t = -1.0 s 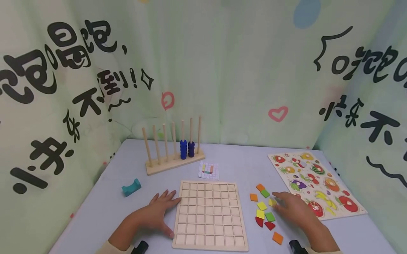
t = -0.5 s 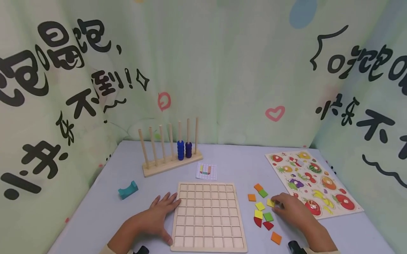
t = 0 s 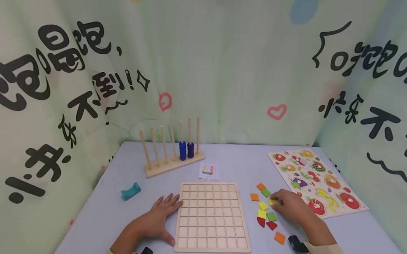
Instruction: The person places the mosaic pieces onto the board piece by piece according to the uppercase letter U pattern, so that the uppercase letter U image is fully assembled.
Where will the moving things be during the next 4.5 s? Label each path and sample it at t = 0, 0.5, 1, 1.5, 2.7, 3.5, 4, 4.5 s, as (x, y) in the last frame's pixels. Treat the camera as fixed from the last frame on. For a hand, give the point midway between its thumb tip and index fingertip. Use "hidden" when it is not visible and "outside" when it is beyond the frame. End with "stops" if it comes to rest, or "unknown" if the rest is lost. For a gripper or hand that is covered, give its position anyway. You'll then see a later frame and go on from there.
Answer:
yellow square tile: (273, 202) (273, 202) (269, 199) (250, 196) (211, 193) (199, 193) (195, 194) (194, 194)
right hand: (275, 202) (274, 202) (269, 200) (253, 195) (214, 192) (202, 191) (200, 192) (199, 192)

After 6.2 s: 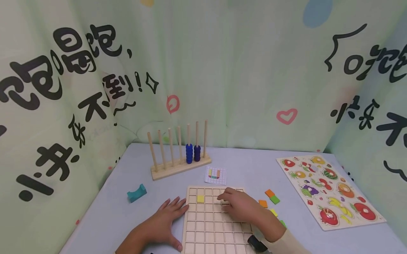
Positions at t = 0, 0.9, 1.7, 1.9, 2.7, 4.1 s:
yellow square tile: (274, 212) hidden (272, 213) (272, 213) (271, 212) (235, 206)
right hand: (225, 202) (258, 207) (274, 213) (274, 213) (271, 213) (237, 204)

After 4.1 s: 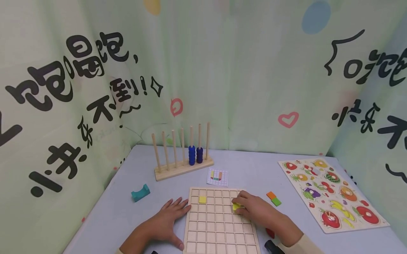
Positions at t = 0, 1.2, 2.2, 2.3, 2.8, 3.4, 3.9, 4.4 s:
yellow square tile: (237, 207) (212, 206) (204, 207) stops
right hand: (238, 205) (215, 205) (207, 205) (207, 205) (206, 205) (206, 205) (224, 202) (245, 203)

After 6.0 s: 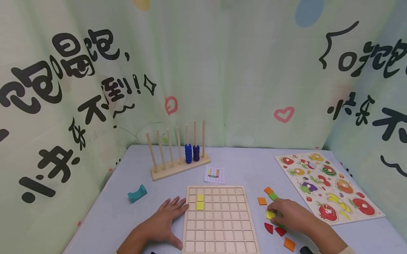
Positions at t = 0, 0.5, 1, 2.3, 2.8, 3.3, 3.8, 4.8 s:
yellow square tile: (270, 214) (269, 214) (267, 210) (241, 210) (229, 209) (218, 208) (210, 208) (200, 214)
right hand: (272, 216) (271, 215) (267, 211) (242, 209) (232, 207) (222, 206) (214, 207) (204, 212)

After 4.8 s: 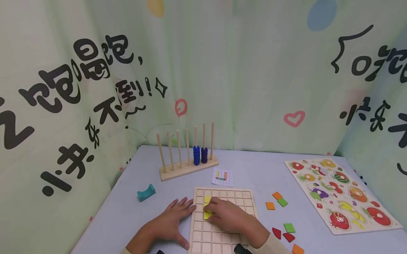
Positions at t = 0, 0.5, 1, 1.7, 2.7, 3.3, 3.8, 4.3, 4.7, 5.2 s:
red quarter-circle tile: (277, 233) (277, 233) (277, 233) (277, 233) (277, 233) (277, 233) (276, 231) (271, 224) (259, 220) (246, 217)
right hand: (211, 213) (211, 214) (210, 215) (223, 217) (262, 226) (275, 229) (278, 231) (272, 226) (260, 221) (248, 218)

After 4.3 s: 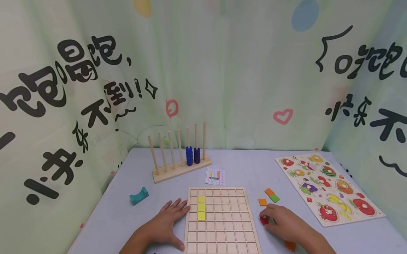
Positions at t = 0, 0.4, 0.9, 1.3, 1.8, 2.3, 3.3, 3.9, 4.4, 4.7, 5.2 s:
red quarter-circle tile: (265, 220) (253, 217) (240, 215) (232, 217) (221, 219) (212, 223) (203, 224) stops
right hand: (266, 222) (254, 218) (242, 215) (234, 216) (224, 219) (215, 223) (206, 224) (205, 224) (205, 224) (209, 222) (235, 215)

